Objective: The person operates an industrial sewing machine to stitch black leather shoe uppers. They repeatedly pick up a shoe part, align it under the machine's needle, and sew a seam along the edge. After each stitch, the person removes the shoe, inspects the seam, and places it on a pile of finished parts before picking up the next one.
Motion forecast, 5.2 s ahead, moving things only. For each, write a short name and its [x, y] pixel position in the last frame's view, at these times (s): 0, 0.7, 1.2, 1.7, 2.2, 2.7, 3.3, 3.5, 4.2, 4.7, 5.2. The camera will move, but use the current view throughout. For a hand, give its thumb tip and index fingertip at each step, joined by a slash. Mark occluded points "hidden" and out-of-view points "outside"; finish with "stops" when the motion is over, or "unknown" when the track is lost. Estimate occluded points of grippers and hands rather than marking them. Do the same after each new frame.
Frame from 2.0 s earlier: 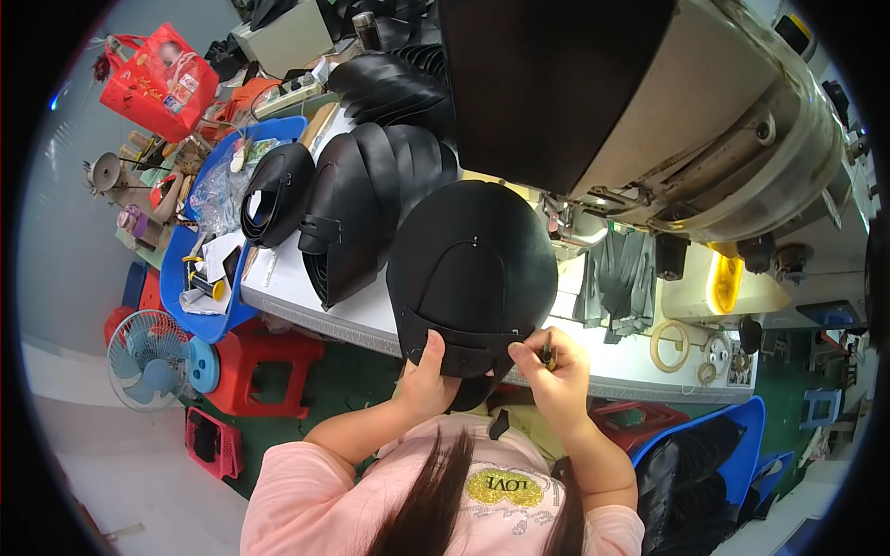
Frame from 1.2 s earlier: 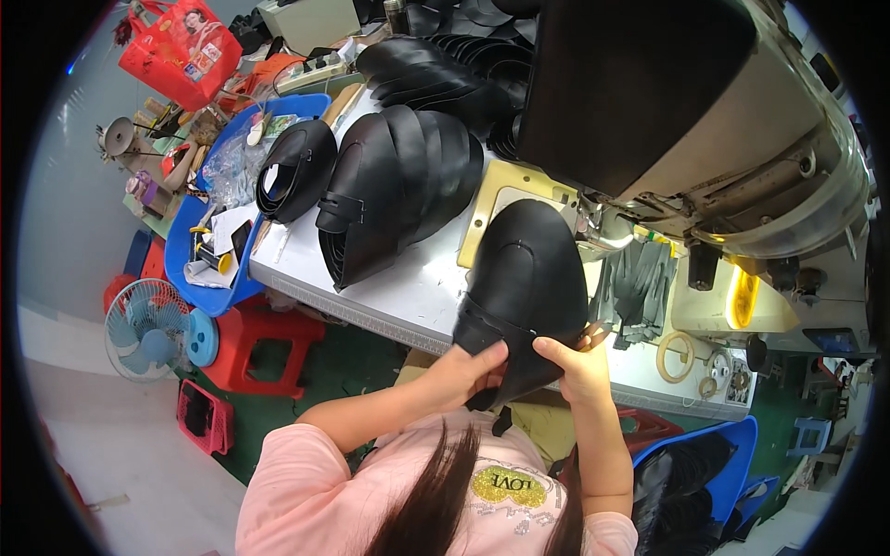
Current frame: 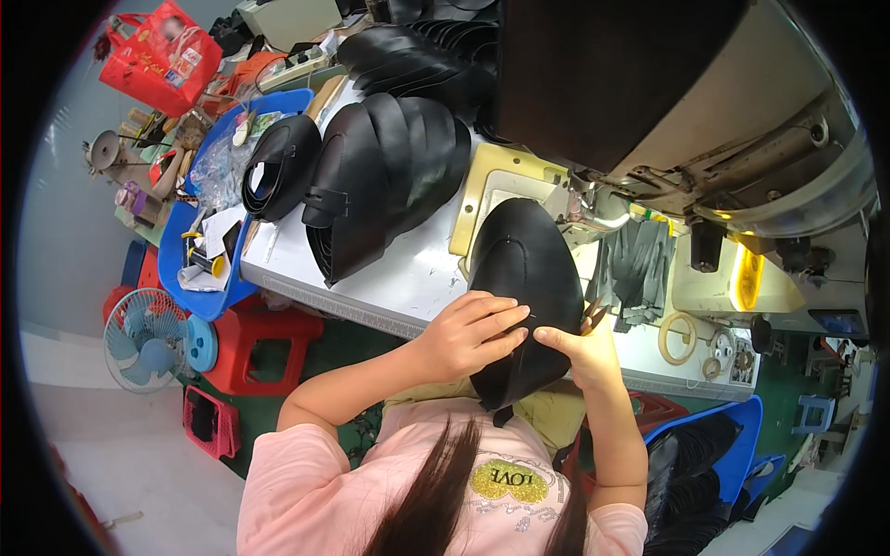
black leather shoe upper: [526, 289] [546, 297] [541, 281] [561, 269] [565, 270] [565, 273] [566, 260] [573, 261] [573, 258] [572, 264] [570, 267]
yellow-handled thread snips: [595, 317] [619, 334] [615, 307] [634, 273] [639, 264] [640, 263] [858, 372] [857, 372] [852, 371] [848, 371] [850, 379]
left hand: [503, 345]/[521, 332] [463, 298]/[486, 289] [515, 355]/[531, 336] [536, 261]/[556, 252] [547, 222]/[563, 217] [549, 220]/[560, 216] [549, 200]/[553, 201] [552, 203]/[556, 202] [550, 206]/[556, 203] [561, 223]/[570, 216] [558, 221]/[565, 215]
right hand: [539, 337]/[546, 300] [588, 343]/[591, 301] [561, 331]/[566, 286] [596, 276]/[593, 261] [599, 259]/[615, 274] [602, 258]/[612, 267] [857, 354]/[859, 353] [867, 346]/[865, 342] [751, 358]/[756, 332] [849, 353]/[851, 345] [867, 341]/[866, 340]

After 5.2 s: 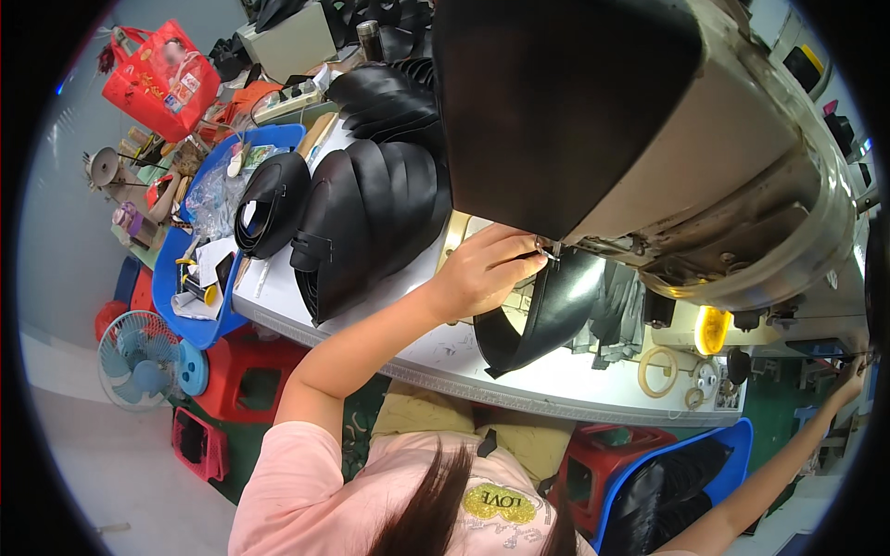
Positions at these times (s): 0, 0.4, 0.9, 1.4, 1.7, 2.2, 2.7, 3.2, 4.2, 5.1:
black leather shoe upper: [551, 306] [556, 297] [433, 346] [437, 354] [304, 302] [365, 222] [335, 234] stops
black leather shoe upper: [273, 203] [273, 203] [273, 203] [273, 203] [273, 203] [273, 203] [277, 197] [238, 185] [469, 331] [478, 321]
yellow-handled thread snips: [840, 396] [841, 403] [541, 345] [520, 320] [570, 340] [580, 341] [597, 325] [592, 279] [537, 377] [569, 331]
black leather strap: hidden hidden hidden hidden hidden hidden hidden [598, 308] [482, 397] [464, 386]
left hand: [532, 268]/[538, 262] [528, 259]/[539, 251] [445, 320]/[448, 303] [435, 320]/[436, 304] [282, 309]/[282, 310] [325, 250]/[337, 239] [235, 192]/[245, 198] [207, 223]/[216, 210] [473, 358]/[492, 361] [493, 357]/[499, 346]
right hand: [859, 352]/[858, 351] [840, 389]/[841, 384] [529, 348]/[551, 332] [510, 324]/[527, 320] [561, 338]/[570, 339] [572, 342]/[580, 342] [589, 323]/[597, 324] [589, 285]/[596, 271] [505, 368]/[510, 368] [534, 351]/[543, 325]

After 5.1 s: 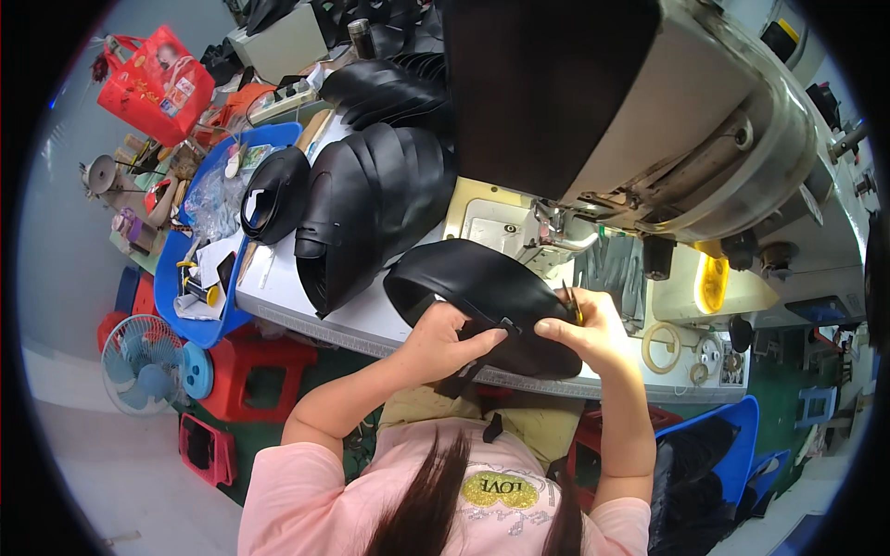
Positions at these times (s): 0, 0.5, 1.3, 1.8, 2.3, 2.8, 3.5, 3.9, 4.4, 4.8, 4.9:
black leather shoe upper: [484, 299] [494, 276] [529, 302] [517, 296] [523, 280] [528, 279] [526, 281] [526, 281] [523, 298] [523, 297] [523, 290]
yellow-handled thread snips: [573, 306] [570, 295] [606, 268] [606, 273] hidden hidden hidden hidden hidden hidden hidden
black leather strap: [473, 364] [475, 308] [484, 268] [489, 243] [488, 226] [493, 230] [494, 228] [492, 227] [492, 244] [493, 245] [489, 239]
left hand: [500, 334]/[505, 323] [497, 310]/[500, 296] [541, 246]/[544, 235] [543, 235]/[550, 219] [544, 209]/[554, 193] [552, 207]/[561, 190] [554, 212]/[565, 194] [548, 216]/[561, 197] [547, 241]/[560, 219] [537, 234]/[551, 217] [533, 230]/[546, 216]
right hand: [540, 326]/[547, 302] [518, 319]/[529, 280] [577, 260]/[577, 265] [576, 255]/[586, 269] [587, 286]/[582, 289] unknown

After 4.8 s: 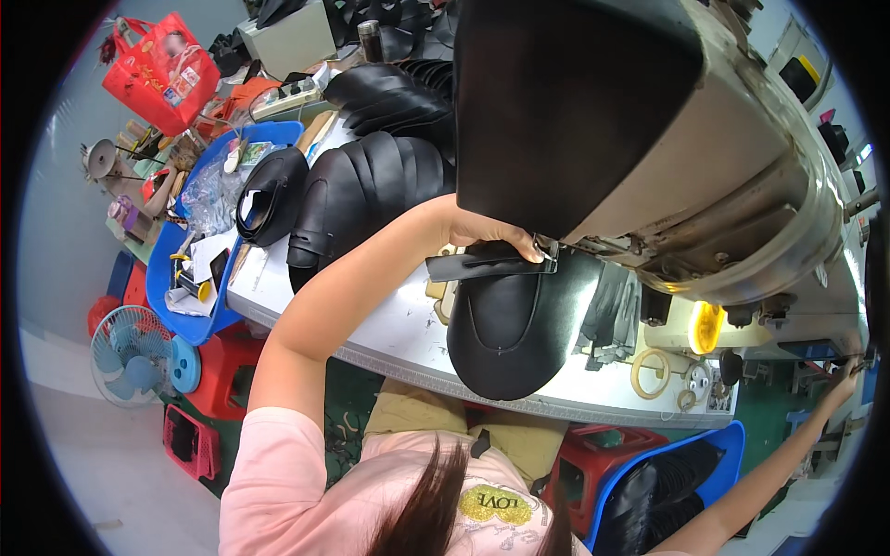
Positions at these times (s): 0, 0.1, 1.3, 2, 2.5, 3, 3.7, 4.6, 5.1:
black leather shoe upper: [515, 322] [515, 313] [462, 339] [489, 347] [470, 323] [467, 322] [482, 334] [497, 335] [500, 334]
yellow-handled thread snips: hidden hidden [528, 381] [580, 333] [540, 375] [525, 386] [553, 368] [564, 366] [562, 366]
black leather strap: [487, 265] [484, 258] hidden [475, 381] [464, 365] [454, 364] [464, 372] hidden hidden
left hand: [533, 256]/[547, 240] [529, 252]/[543, 237] [456, 368]/[447, 365] [468, 378]/[485, 389] [459, 358]/[479, 359] [462, 363]/[469, 346] [473, 368]/[478, 346] [485, 399]/[505, 383] [477, 391]/[497, 381]
right hand: [852, 359]/[849, 359] [844, 360]/[844, 358] [515, 389]/[531, 376] [564, 332]/[572, 330] [509, 372]/[514, 378] [497, 372]/[507, 386] [508, 385]/[511, 347] [518, 378]/[520, 351] [517, 377]/[519, 351]

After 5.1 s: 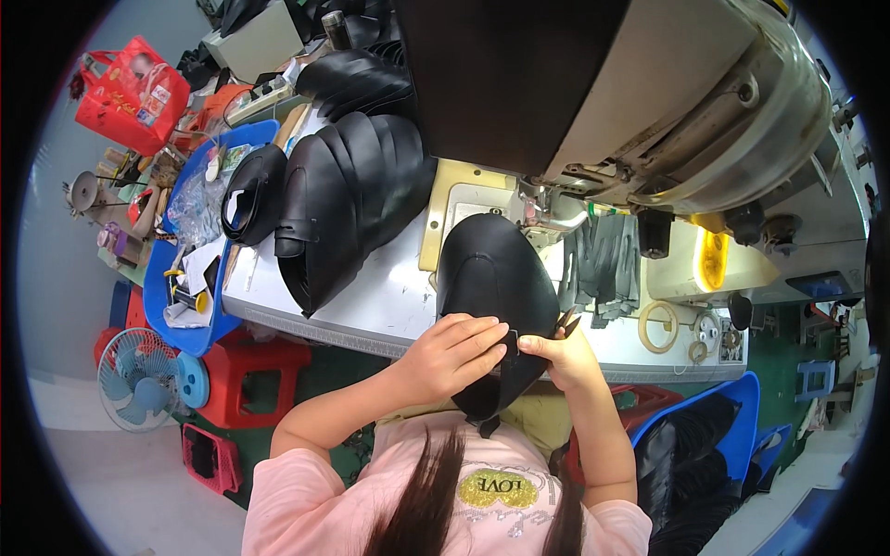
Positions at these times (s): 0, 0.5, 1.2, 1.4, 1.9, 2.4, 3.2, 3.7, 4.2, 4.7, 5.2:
black leather shoe upper: [498, 300] [500, 315] [499, 277] [509, 264] [532, 282] [535, 284] [538, 266] [536, 264] [539, 264] [539, 269] [543, 270]
yellow-handled thread snips: [566, 327] [576, 328] [573, 295] [581, 252] [598, 258] [599, 255] hidden hidden hidden hidden hidden
left hand: [481, 362]/[500, 348] [446, 316]/[444, 289] [483, 342]/[499, 327] [494, 283]/[510, 273] [509, 233]/[527, 225] [513, 235]/[528, 226] [501, 209]/[515, 208] [502, 206]/[518, 205] [503, 208]/[521, 204] [510, 222]/[522, 222] [502, 229]/[527, 219]
right hand: [520, 343]/[520, 316] [529, 349]/[531, 311] [520, 314]/[523, 278] [531, 268]/[535, 243] [572, 256]/[584, 270] [575, 255]/[586, 265] unknown

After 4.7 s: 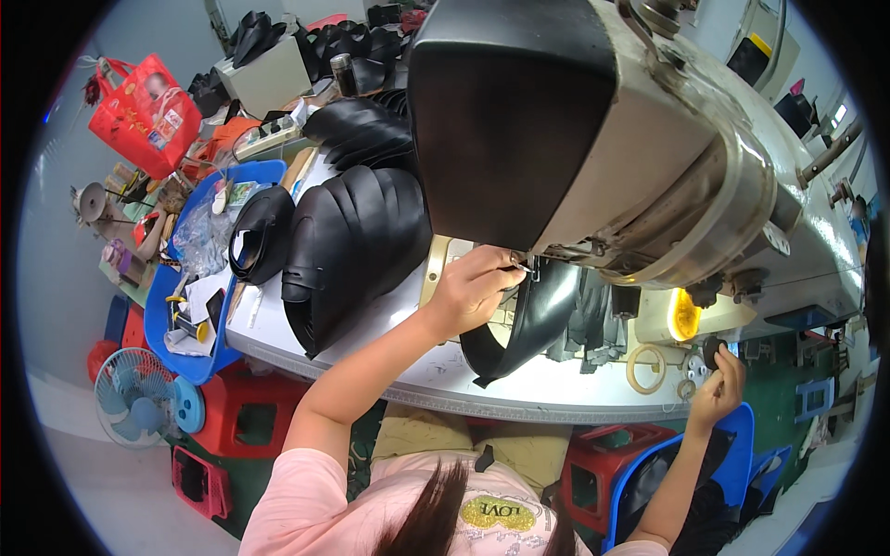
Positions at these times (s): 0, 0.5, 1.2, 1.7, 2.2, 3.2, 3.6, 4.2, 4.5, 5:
black leather shoe upper: [531, 317] [535, 318] [533, 314] [495, 339] [445, 366] [333, 258] [338, 239] [316, 255] stops
black leather shoe upper: [261, 234] [261, 234] [261, 234] [261, 234] [261, 234] [261, 234] [261, 234] [261, 234] [264, 219] [216, 210]
yellow-handled thread snips: hidden hidden [763, 361] [623, 351] [503, 344] [535, 380] [536, 379] [532, 386] [555, 377] [569, 320]
black leather strap: hidden hidden hidden hidden hidden [319, 276] [326, 259] [297, 269] stops
left hand: [504, 277]/[515, 277] [496, 284]/[520, 275] [497, 276]/[515, 274] [456, 312]/[468, 297] [450, 344]/[454, 327] [328, 317]/[315, 289] [342, 326]/[322, 289] [218, 222]/[231, 234] [239, 211]/[245, 222] [187, 250]/[191, 240]
right hand: [723, 366]/[718, 357] [864, 304]/[862, 299] [780, 353]/[775, 346] [608, 358]/[619, 334] [497, 349]/[516, 336] [524, 382]/[535, 379] [523, 380]/[534, 377] [513, 384]/[521, 379] [544, 368]/[548, 369] [571, 332]/[583, 323]

